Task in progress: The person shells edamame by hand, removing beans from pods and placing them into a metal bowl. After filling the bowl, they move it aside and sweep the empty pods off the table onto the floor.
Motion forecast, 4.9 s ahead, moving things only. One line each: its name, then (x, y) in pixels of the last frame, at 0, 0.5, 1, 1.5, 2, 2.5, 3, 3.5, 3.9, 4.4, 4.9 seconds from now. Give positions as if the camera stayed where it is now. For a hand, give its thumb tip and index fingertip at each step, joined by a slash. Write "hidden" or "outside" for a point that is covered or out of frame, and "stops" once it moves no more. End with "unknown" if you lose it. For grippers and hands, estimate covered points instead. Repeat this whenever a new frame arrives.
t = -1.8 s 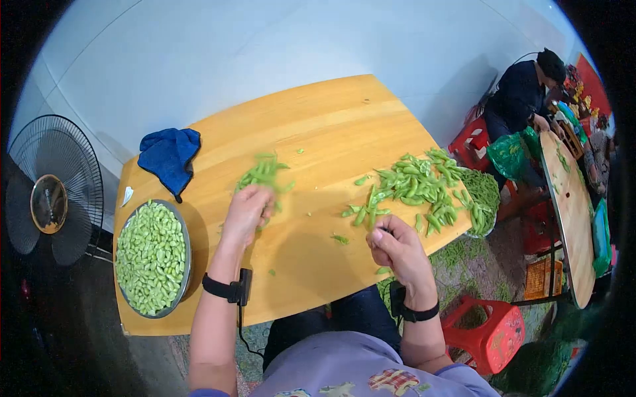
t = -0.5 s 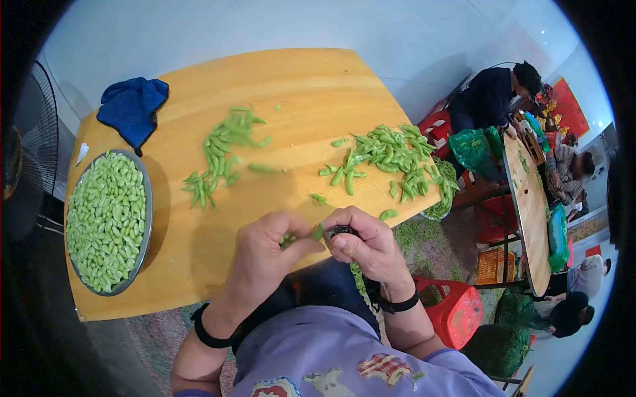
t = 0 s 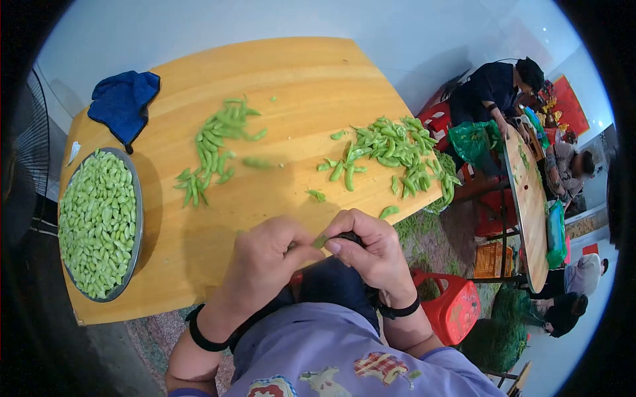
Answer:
small black shelling tool: (347, 239) (344, 233) (363, 220) (354, 226) (372, 174) (374, 173) (348, 185) (358, 210) (370, 223) (376, 209) (354, 203)
green edamame pod: (319, 241) (318, 238) (338, 236) (332, 229) hidden hidden hidden hidden hidden hidden hidden
green edamame pod: (256, 163) (256, 163) (256, 163) (256, 163) (256, 163) (284, 173) (325, 188) (335, 209) (351, 238) (350, 207) (334, 190)
left hand: (313, 254)/(300, 247) (310, 251)/(299, 239) (321, 230)/(324, 231) (327, 230)/(324, 230) (273, 177)/(275, 179) (265, 168)/(256, 162) (321, 169)/(318, 170) (340, 193)/(338, 194) (343, 214)/(344, 214) (354, 204)/(349, 208) (332, 191)/(333, 187)
right hand: (330, 247)/(328, 237) (329, 241)/(325, 234) (351, 229)/(344, 221) (340, 231)/(340, 227) (359, 180)/(360, 167) (370, 168)/(365, 167) (344, 190)/(334, 188) (345, 214)/(344, 207) (365, 228)/(357, 228) (364, 210)/(357, 211) (343, 200)/(345, 194)

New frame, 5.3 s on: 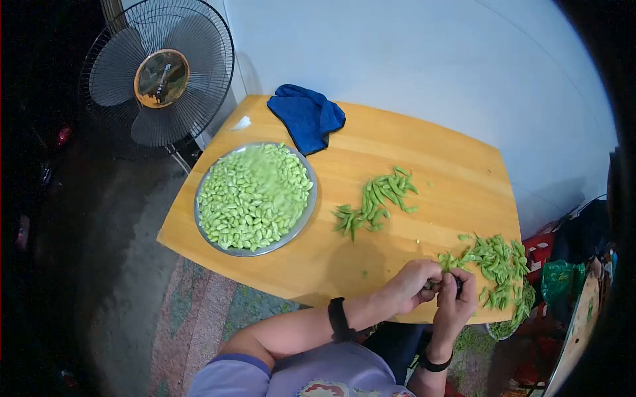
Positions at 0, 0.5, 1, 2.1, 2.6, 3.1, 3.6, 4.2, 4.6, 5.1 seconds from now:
blue cloth: (306, 116) (306, 116) (306, 116) (306, 116) (306, 116) (292, 109) (292, 118) stops
small black shelling tool: (458, 286) (465, 276) (468, 277) (471, 286) (463, 284) (452, 299) (459, 304) (461, 308) (459, 310) (435, 313)
left hand: (438, 274)/(438, 273) (244, 159)/(249, 153) (241, 151)/(243, 145) (203, 167)/(189, 134) (260, 248)/(198, 201) (273, 236)/(217, 199) (173, 279)/(168, 274) (217, 292)/(212, 286) (231, 257)/(229, 254) (342, 293)/(350, 286)
right hand: (449, 278)/(450, 278) (460, 267)/(459, 267) (462, 269)/(462, 267) (464, 276)/(463, 275) (454, 277)/(454, 276) (446, 291)/(445, 290) (454, 297)/(453, 296) (456, 299)/(456, 297) (454, 303)/(454, 302) (426, 311)/(427, 309)

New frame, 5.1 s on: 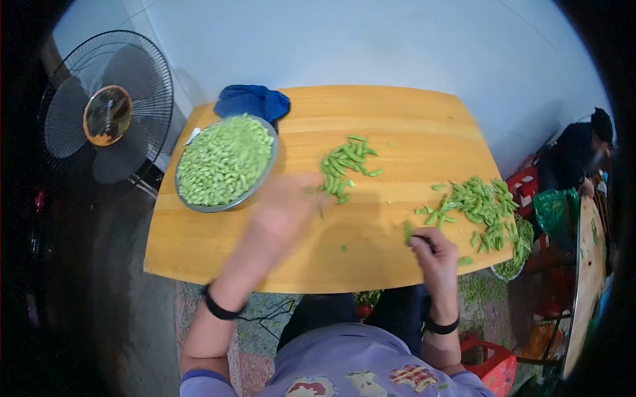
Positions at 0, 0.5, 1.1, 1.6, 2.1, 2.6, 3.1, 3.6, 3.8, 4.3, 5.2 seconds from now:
small black shelling tool: (425, 242) (464, 242) (433, 250) (433, 254) (436, 254) (444, 260) (450, 268) (455, 267) (454, 263) (456, 258) (443, 262)
green edamame pod: hidden hidden (363, 186) (423, 242) (420, 246) (430, 254) (435, 264) (436, 259) (436, 257) (443, 245) (425, 252)
left hand: (308, 212)/(314, 200) (357, 196)/(352, 187) (358, 200)/(354, 191) (421, 247)/(421, 243) (420, 234)/(420, 233) (434, 238)/(432, 239) (441, 248)/(439, 248) (442, 256)/(436, 254) (436, 262)/(435, 258) (430, 259)/(431, 261) (422, 265)/(416, 266)
right hand: (414, 242)/(415, 240) (472, 236)/(464, 233) (426, 255)/(420, 248) (423, 255)/(423, 247) (425, 261)/(421, 252) (433, 266)/(433, 257) (440, 268)/(442, 260) (443, 268)/(444, 262) (441, 267)/(438, 267) (445, 257)/(445, 254) (431, 262)/(431, 261)

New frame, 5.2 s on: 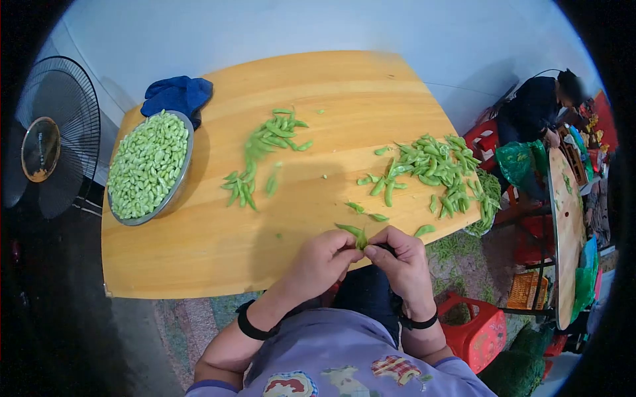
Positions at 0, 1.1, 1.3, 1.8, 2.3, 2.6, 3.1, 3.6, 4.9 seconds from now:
small black shelling tool: (384, 249) (377, 231) (367, 228) (397, 242) (405, 256) (397, 255) (379, 247) (378, 244) (364, 229)
green edamame pod: (271, 183) (283, 187) (326, 220) (370, 240) (378, 270) (368, 252) (356, 241) (359, 223) hidden
left hand: (358, 254)/(353, 255) (290, 181)/(288, 181) (329, 198)/(329, 205) (376, 221)/(369, 224) (380, 242)/(378, 253) (370, 232)/(365, 240) (358, 226)/(363, 225) (353, 228)/(353, 222) (266, 176)/(261, 178)
right hand: (368, 250)/(369, 249) (366, 235)/(362, 226) (358, 233)/(349, 226) (385, 248)/(380, 244) (392, 267)/(387, 263) (380, 256)/(382, 251) (370, 247)/(374, 235) (366, 239)/(370, 228) (356, 232)/(352, 230)

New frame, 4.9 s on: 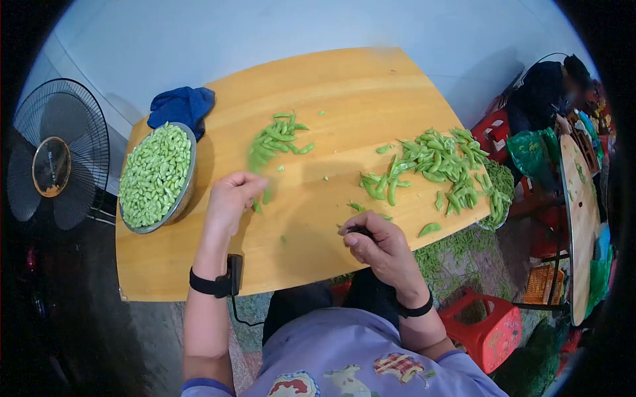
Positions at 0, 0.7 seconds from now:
green edamame pod: (266, 194) (351, 228)
left hand: (265, 182)/(261, 184) (349, 210)/(343, 207)
right hand: (349, 236)/(347, 233) (362, 238)/(354, 229)

